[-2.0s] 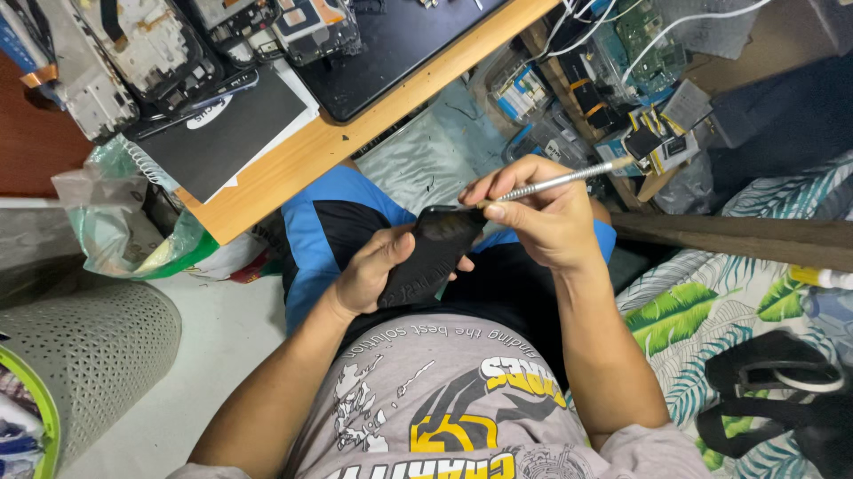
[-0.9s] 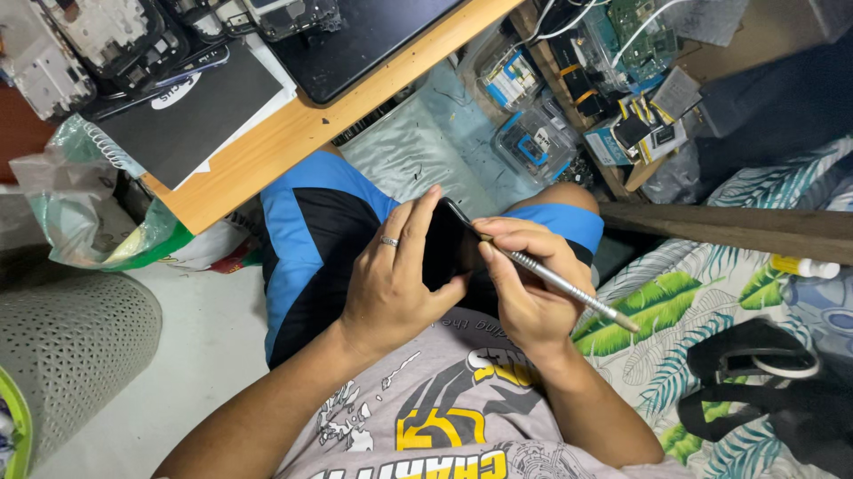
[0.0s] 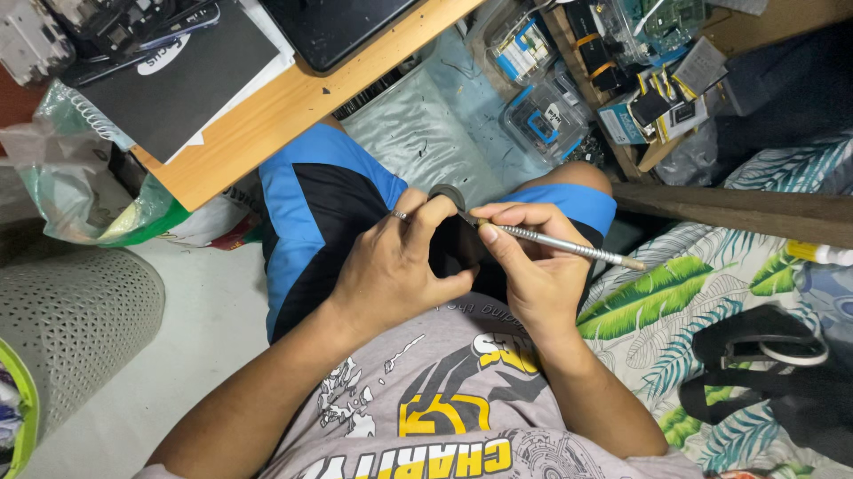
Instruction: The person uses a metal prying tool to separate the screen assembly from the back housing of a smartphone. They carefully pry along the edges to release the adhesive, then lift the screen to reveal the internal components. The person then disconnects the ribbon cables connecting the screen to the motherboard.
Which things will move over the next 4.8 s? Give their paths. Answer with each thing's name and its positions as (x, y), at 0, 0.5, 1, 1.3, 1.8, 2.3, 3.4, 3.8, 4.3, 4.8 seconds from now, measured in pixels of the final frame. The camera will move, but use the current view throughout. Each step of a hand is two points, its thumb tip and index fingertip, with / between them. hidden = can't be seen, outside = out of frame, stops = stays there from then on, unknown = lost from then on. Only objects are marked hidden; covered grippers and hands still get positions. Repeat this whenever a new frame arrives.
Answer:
black smartphone: (445, 249) (451, 243) (446, 240) (447, 243) (455, 244) (455, 248) (455, 235) (442, 206) (438, 212) (438, 226)
metal prying tool: (554, 242) (550, 249) (538, 251) (548, 220) (554, 249) (558, 221) (557, 247) (563, 207) (553, 233) (552, 194)
left hand: (470, 268)/(447, 201) (475, 262)/(449, 199) (477, 259)/(443, 199) (478, 259)/(450, 199) (479, 260)/(459, 201) (480, 262)/(461, 203) (478, 251)/(465, 198) (468, 218)/(449, 167) (465, 221)/(442, 172) (462, 232)/(445, 188)
right hand: (489, 230)/(501, 220) (484, 232)/(496, 220) (478, 228)/(488, 221) (484, 219)/(496, 209) (490, 234)/(500, 224) (497, 223)/(507, 213) (494, 232)/(505, 225) (488, 199)/(501, 187) (482, 209)/(491, 203) (488, 208)/(497, 193)

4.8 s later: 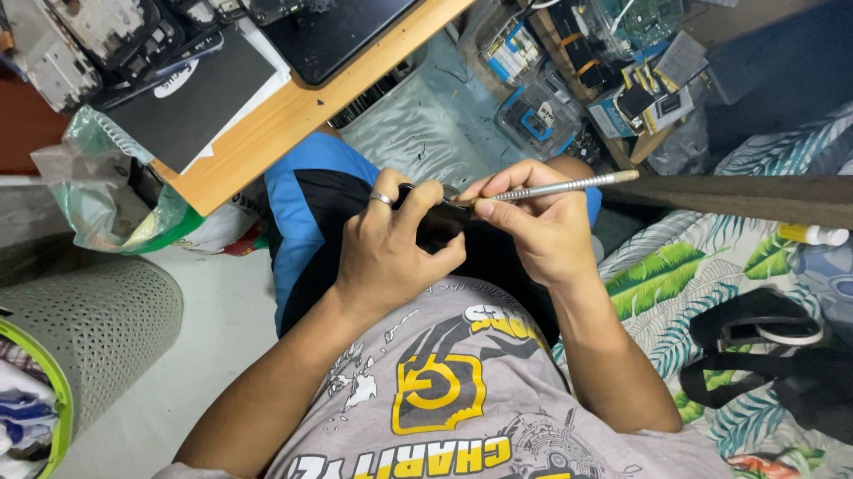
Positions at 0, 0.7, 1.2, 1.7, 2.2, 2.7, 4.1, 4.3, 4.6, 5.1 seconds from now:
metal prying tool: (546, 190) (547, 206) (547, 191) (546, 185) (543, 187) (538, 203) (528, 195) (527, 195) (525, 193) (548, 185)

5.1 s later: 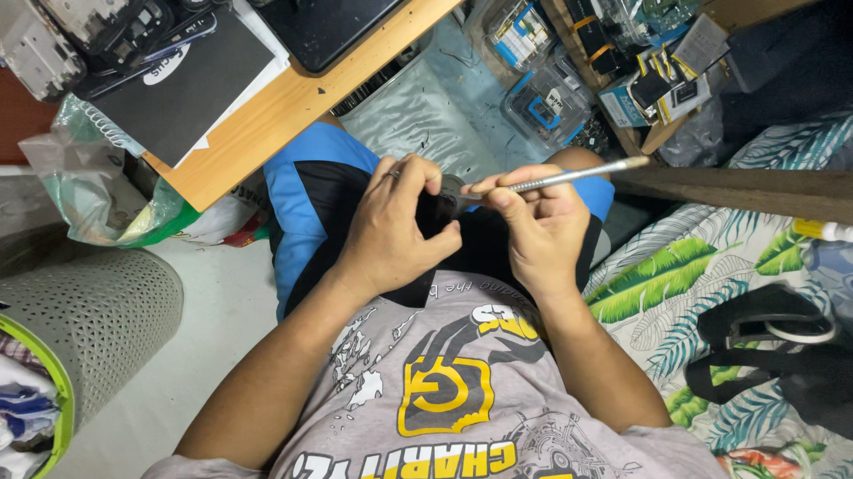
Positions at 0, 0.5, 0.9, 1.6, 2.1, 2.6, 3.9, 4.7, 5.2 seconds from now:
black smartphone: (424, 232) (420, 232) (420, 233) (416, 239) (415, 238) (414, 239) (406, 244) stops
metal prying tool: (553, 180) (543, 234) (536, 241) (528, 221) (528, 218) (529, 219) (507, 266) (504, 268) (514, 243)
left hand: (455, 225)/(431, 187) (452, 226)/(425, 187) (451, 226)/(423, 187) (445, 219)/(420, 186) (442, 221)/(421, 188) (443, 220)/(425, 187) (432, 232)/(411, 187) (410, 204)/(408, 185) (416, 210)/(408, 181)
right hand: (498, 192)/(507, 181) (476, 221)/(496, 213) (473, 223)/(490, 215) (472, 210)/(485, 203) (471, 208)/(485, 201) (472, 211)/(486, 202) (448, 228)/(465, 224) (446, 235)/(463, 230) (458, 228)/(472, 222)

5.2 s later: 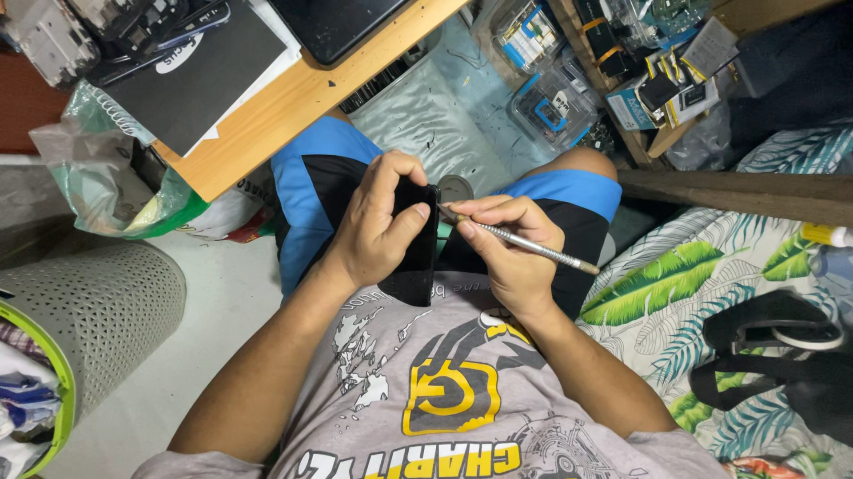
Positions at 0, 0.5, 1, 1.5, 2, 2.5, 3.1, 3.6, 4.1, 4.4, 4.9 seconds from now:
black smartphone: (412, 246) (411, 245) (410, 245) (410, 247) (408, 246) (405, 246) (407, 244) (404, 246) (410, 246) (432, 246) (442, 248)
metal prying tool: (520, 242) (518, 241) (516, 241) (515, 228) (511, 220) (509, 243) (485, 282) (500, 263) (546, 241) (580, 244) (567, 308)
left hand: (423, 208)/(416, 178) (432, 218)/(413, 183) (431, 215)/(411, 182) (421, 198)/(410, 178) (420, 194)/(406, 180) (426, 183)/(403, 177) (411, 174)/(405, 178) (412, 177)/(402, 179) (437, 225)/(415, 195) (462, 246)/(439, 215) (470, 251)/(446, 227)
right hand: (464, 226)/(478, 221) (466, 228)/(480, 223) (461, 225)/(475, 220) (464, 220)/(477, 215) (465, 214)/(475, 207) (452, 223)/(466, 218) (437, 236)/(454, 234) (449, 238)/(460, 236) (491, 236)/(512, 221) (505, 243)/(531, 227) (487, 258)/(516, 256)

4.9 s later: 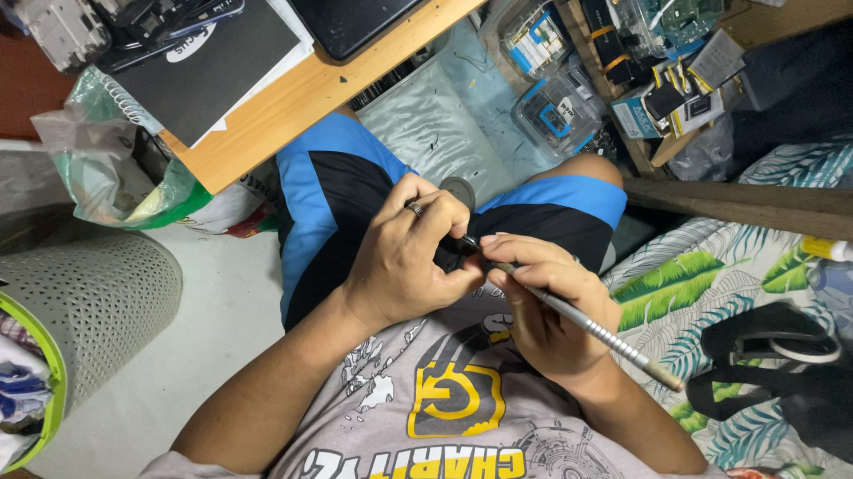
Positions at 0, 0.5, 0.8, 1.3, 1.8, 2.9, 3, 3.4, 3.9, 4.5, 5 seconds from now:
metal prying tool: (577, 318) (541, 346) (569, 299) (593, 297) (575, 334) (595, 240) (596, 227) (591, 209) (590, 208) (600, 265) (556, 314)
left hand: (477, 256)/(455, 231) (483, 259)/(458, 229) (489, 257)/(461, 227) (477, 257)/(457, 229) (479, 256)/(465, 229) (479, 255)/(463, 229) (479, 254)/(465, 230) (479, 254)/(465, 232) (480, 255)/(462, 233) (482, 260)/(472, 227) (500, 262)/(469, 230)
right hand: (496, 265)/(527, 264) (476, 270)/(500, 273) (493, 260)/(514, 253) (510, 261)/(535, 255) (498, 273)/(523, 275) (507, 243)/(521, 234) (511, 243)/(523, 230) (517, 237)/(531, 220) (518, 236)/(534, 218) (513, 256)/(531, 238) (487, 258)/(505, 256)

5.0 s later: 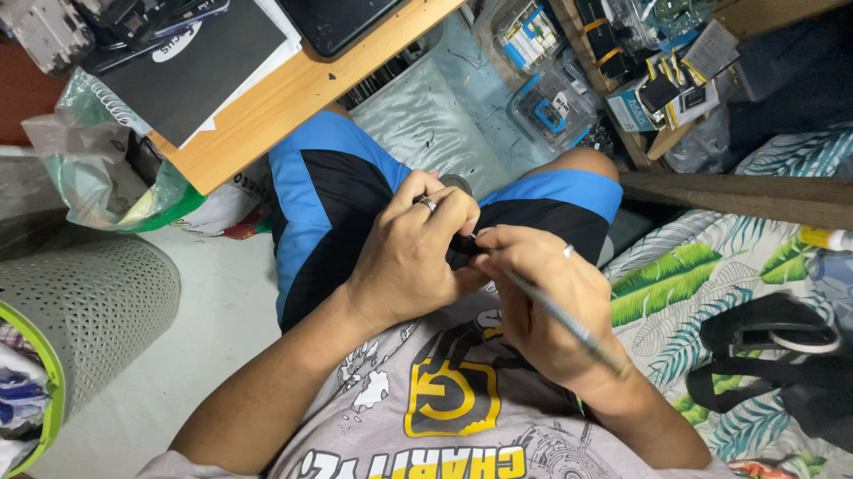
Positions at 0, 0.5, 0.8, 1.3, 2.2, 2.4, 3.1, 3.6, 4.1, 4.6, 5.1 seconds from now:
metal prying tool: (553, 309) (583, 232) (595, 219) (594, 220) (593, 276) (590, 241) (589, 229) (583, 308) (572, 283) (600, 279) (586, 250)
left hand: (497, 258)/(465, 226) (481, 260)/(466, 226) (482, 257)/(468, 225) (484, 259)/(457, 219) (494, 261)/(455, 225) (487, 266)/(455, 227) (488, 262)/(455, 223) (506, 267)/(458, 224) (498, 265)/(459, 225) (487, 271)/(445, 182) (476, 261)/(440, 178)
right hand: (483, 254)/(501, 252) (498, 238)/(512, 225) (507, 238)/(518, 229) (507, 240)/(516, 229) (502, 257)/(524, 248) (508, 245)/(526, 230) (512, 240)/(529, 226) (494, 259)/(521, 261) (497, 256)/(515, 246) (514, 250)/(540, 244) (513, 245)/(532, 235)

